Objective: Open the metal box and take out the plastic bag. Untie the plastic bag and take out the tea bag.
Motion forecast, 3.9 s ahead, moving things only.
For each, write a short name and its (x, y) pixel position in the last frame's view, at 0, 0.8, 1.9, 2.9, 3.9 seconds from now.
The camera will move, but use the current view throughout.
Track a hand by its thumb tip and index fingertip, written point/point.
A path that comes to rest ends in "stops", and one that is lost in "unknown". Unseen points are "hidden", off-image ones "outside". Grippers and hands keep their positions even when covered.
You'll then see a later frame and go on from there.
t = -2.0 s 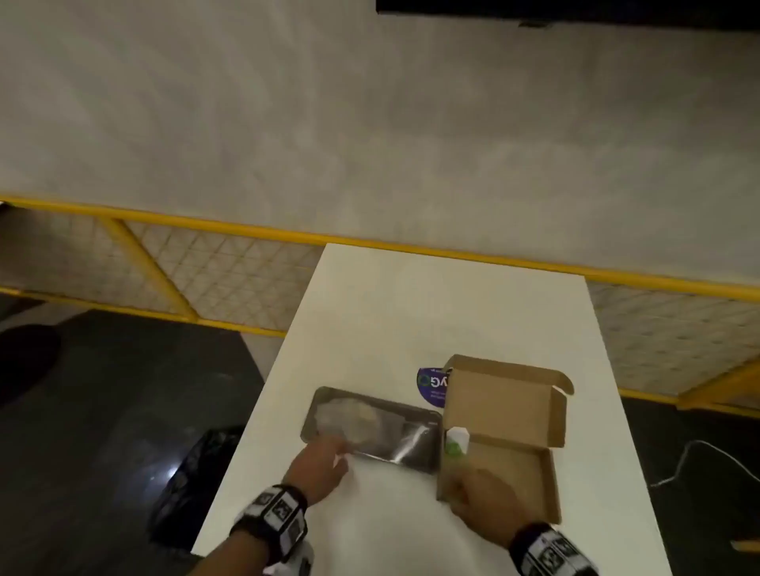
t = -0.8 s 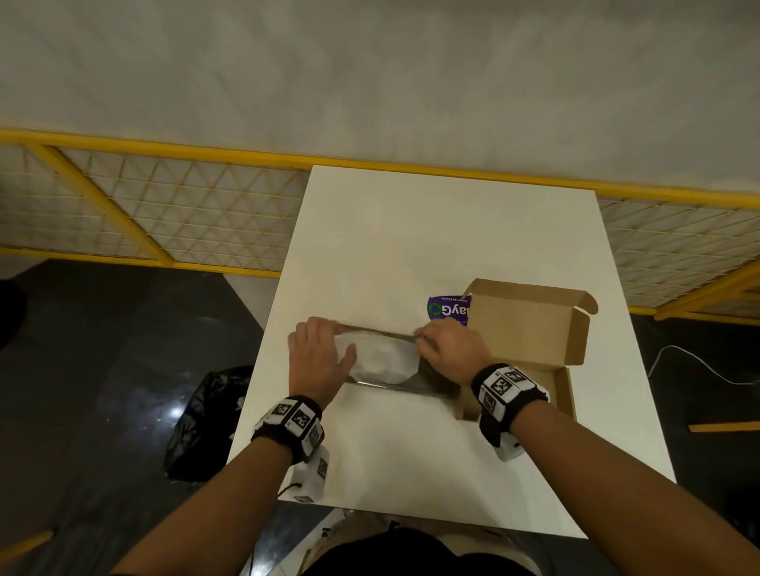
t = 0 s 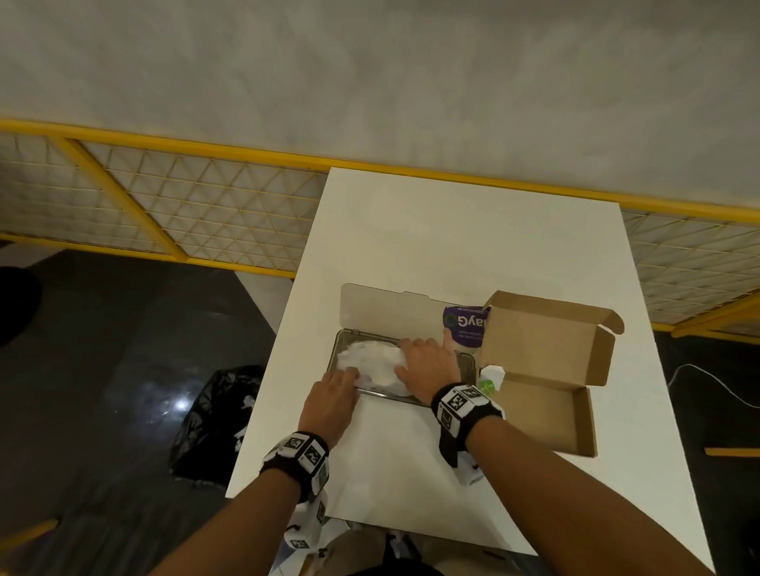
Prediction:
gray metal box with hinged lid: (398, 367) (394, 349) (385, 367) (387, 292) (393, 299)
translucent white plastic bag: (374, 365) (398, 393) (393, 421) (392, 416) (410, 421)
left hand: (356, 396)/(357, 383) (351, 370)/(350, 367) (365, 402)/(357, 387) (365, 394)/(356, 383) (396, 396)/(399, 393)
right hand: (399, 363)/(405, 349) (414, 388)/(438, 390) (447, 330)/(436, 318) (421, 337)/(410, 306) (411, 401)/(408, 385)

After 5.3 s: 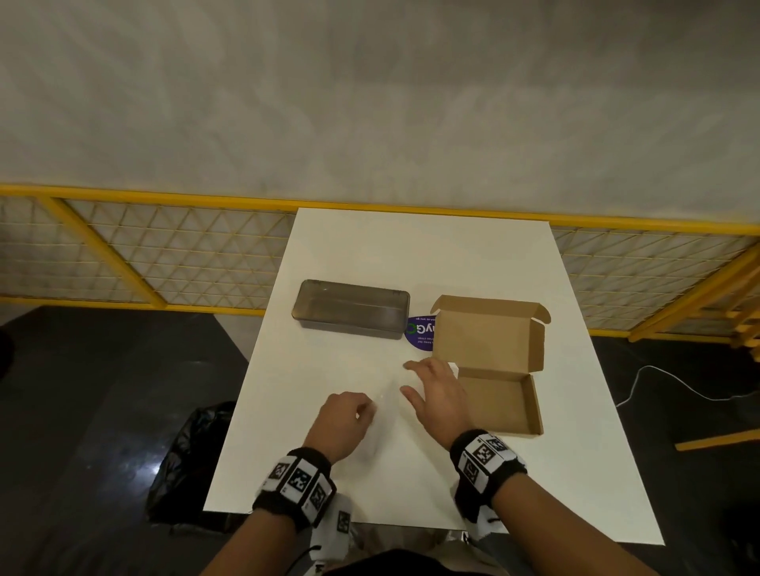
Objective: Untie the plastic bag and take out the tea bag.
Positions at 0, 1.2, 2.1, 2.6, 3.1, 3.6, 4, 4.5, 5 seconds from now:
translucent white plastic bag: (387, 418) (378, 421) (378, 441) (364, 419) (373, 419) (375, 412) (374, 424) (371, 417) (386, 421)
left hand: (372, 405)/(369, 423) (356, 418)/(368, 412) (356, 403)/(370, 408) (341, 379)/(355, 399) (355, 395)/(354, 414) (364, 404)/(352, 400) (368, 396)/(372, 408) (344, 388)/(366, 396) (372, 395)/(365, 418)
right hand: (403, 385)/(404, 376) (395, 405)/(383, 397) (378, 395)/(374, 411) (389, 408)/(386, 421) (391, 397)/(392, 397) (400, 399)/(397, 406) (392, 405)/(386, 410) (382, 397)/(387, 396) (403, 392)/(392, 399)

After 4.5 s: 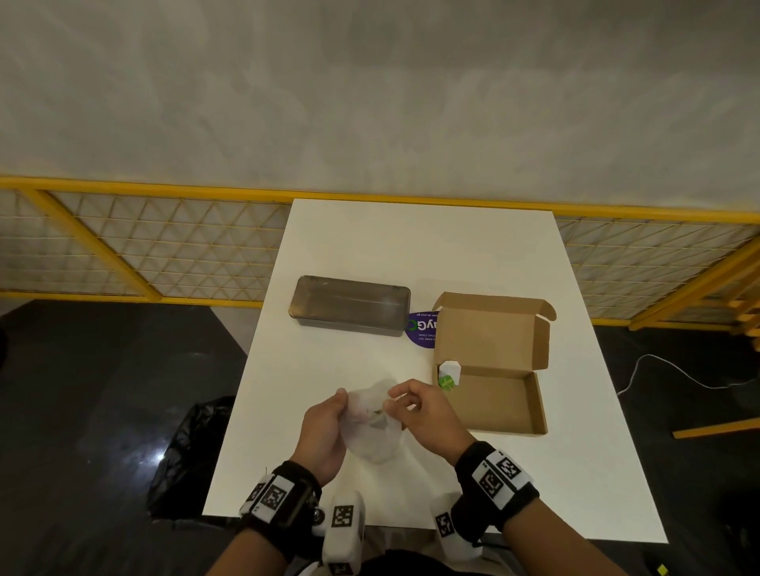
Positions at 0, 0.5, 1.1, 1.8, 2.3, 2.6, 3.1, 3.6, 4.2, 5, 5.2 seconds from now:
translucent white plastic bag: (372, 422) (388, 426) (378, 424) (370, 413) (402, 435) (412, 452) (413, 434) (428, 462) (410, 438) (414, 445) (410, 437)
left hand: (344, 392)/(367, 400) (372, 401)/(366, 424) (370, 407)/(360, 386) (346, 388)/(352, 416) (376, 404)/(373, 389) (389, 409)/(386, 433) (368, 401)/(379, 433) (420, 421)/(411, 430) (370, 397)/(379, 432) (385, 398)/(380, 422) (378, 396)/(376, 423)
right hand: (384, 402)/(388, 399) (405, 396)/(393, 404) (394, 402)/(385, 415) (394, 390)/(394, 403) (421, 413)/(423, 416) (422, 392)/(423, 417) (436, 401)/(432, 416) (433, 405)/(439, 426) (427, 399)/(421, 416) (415, 415)/(427, 398) (427, 407)/(425, 415)

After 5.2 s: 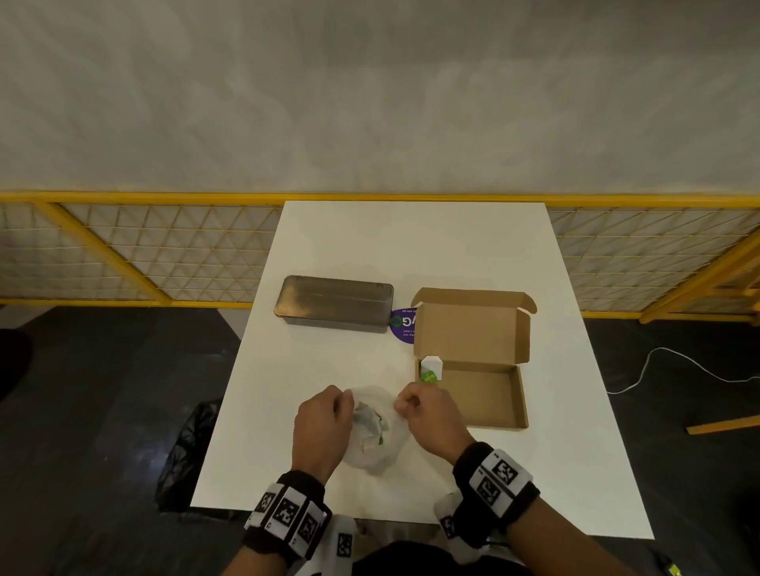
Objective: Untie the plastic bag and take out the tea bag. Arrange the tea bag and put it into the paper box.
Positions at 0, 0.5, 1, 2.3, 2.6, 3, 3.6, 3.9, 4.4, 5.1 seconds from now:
translucent white plastic bag: (375, 430) (385, 440) (375, 426) (374, 425) (371, 422) (353, 402) (329, 395) stops
white tea bag with green tag: hidden hidden hidden hidden (374, 413) (391, 375) (400, 419) (397, 413) (420, 400) (441, 388)
white tea bag with green tag: hidden hidden hidden hidden hidden hidden hidden hidden (395, 407) (412, 402)
left hand: (347, 391)/(343, 417) (375, 408)/(377, 413) (349, 398)/(352, 415) (353, 402)/(360, 410) (349, 396)/(354, 405) (332, 401)/(330, 399) (318, 404)/(292, 396) (384, 413)/(369, 373) (407, 413)/(408, 398) (430, 403)/(432, 371)
right hand: (397, 401)/(395, 408) (405, 404)/(400, 417) (403, 407)/(398, 414) (391, 474)/(391, 457) (383, 410)/(384, 413) (402, 369)/(402, 372) (400, 412)/(404, 415) (401, 409)/(404, 411) (429, 393)/(429, 394) (441, 380)/(443, 380)

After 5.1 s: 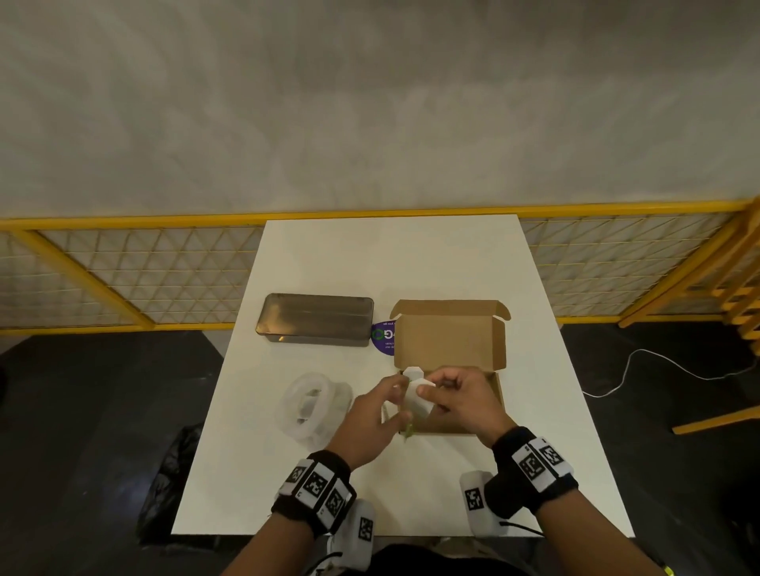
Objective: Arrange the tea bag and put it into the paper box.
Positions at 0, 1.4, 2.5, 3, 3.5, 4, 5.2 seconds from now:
white tea bag with green tag: (418, 397) (453, 367) (445, 374) (467, 337) (467, 312) (481, 290) (390, 360)
white tea bag with green tag: (391, 412) hidden (371, 431) (375, 425) (367, 403) (358, 401) (360, 418)
left hand: (409, 412)/(410, 381) (393, 422)/(394, 432) (375, 396)/(382, 404) (374, 380)/(381, 387) (369, 364)/(377, 369) (375, 354)/(386, 343) (381, 348)/(382, 387)
right hand: (417, 389)/(419, 389) (444, 359)/(450, 368) (440, 366)/(445, 375) (466, 326)/(469, 332) (470, 300)/(471, 304) (490, 275)/(490, 275) (381, 375)/(374, 362)

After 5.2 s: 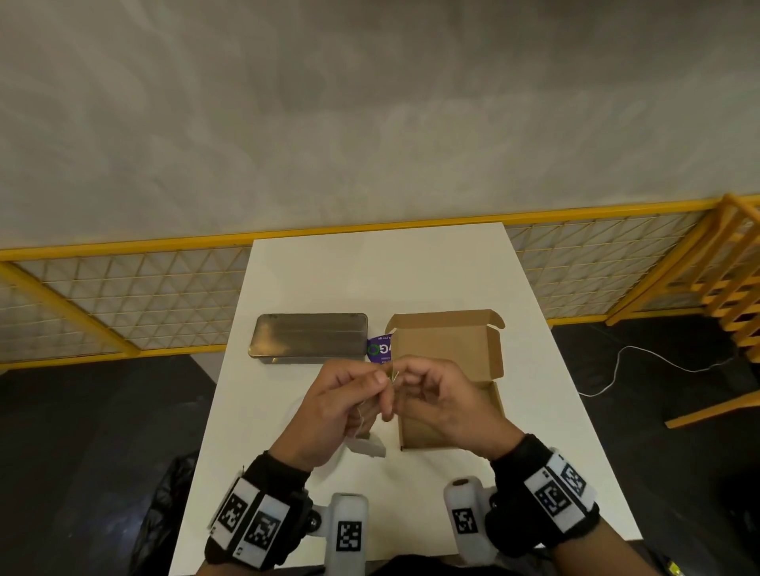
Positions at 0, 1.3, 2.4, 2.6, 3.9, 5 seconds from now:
white tea bag with green tag: (393, 382) (395, 366) (420, 427) (387, 356) (449, 414) (416, 417)
white tea bag with green tag: (367, 445) (363, 441) (363, 416) (361, 417) (349, 425) (386, 428)
left hand: (384, 372)/(387, 411) (374, 364)/(384, 366) (371, 354)/(379, 375) (375, 352)/(377, 375) (356, 376)/(357, 384) (407, 417)/(410, 416)
right hand: (384, 397)/(377, 384) (407, 354)/(391, 354) (383, 368)/(389, 357) (381, 368)/(392, 356) (433, 345)/(421, 344) (425, 363)/(401, 347)

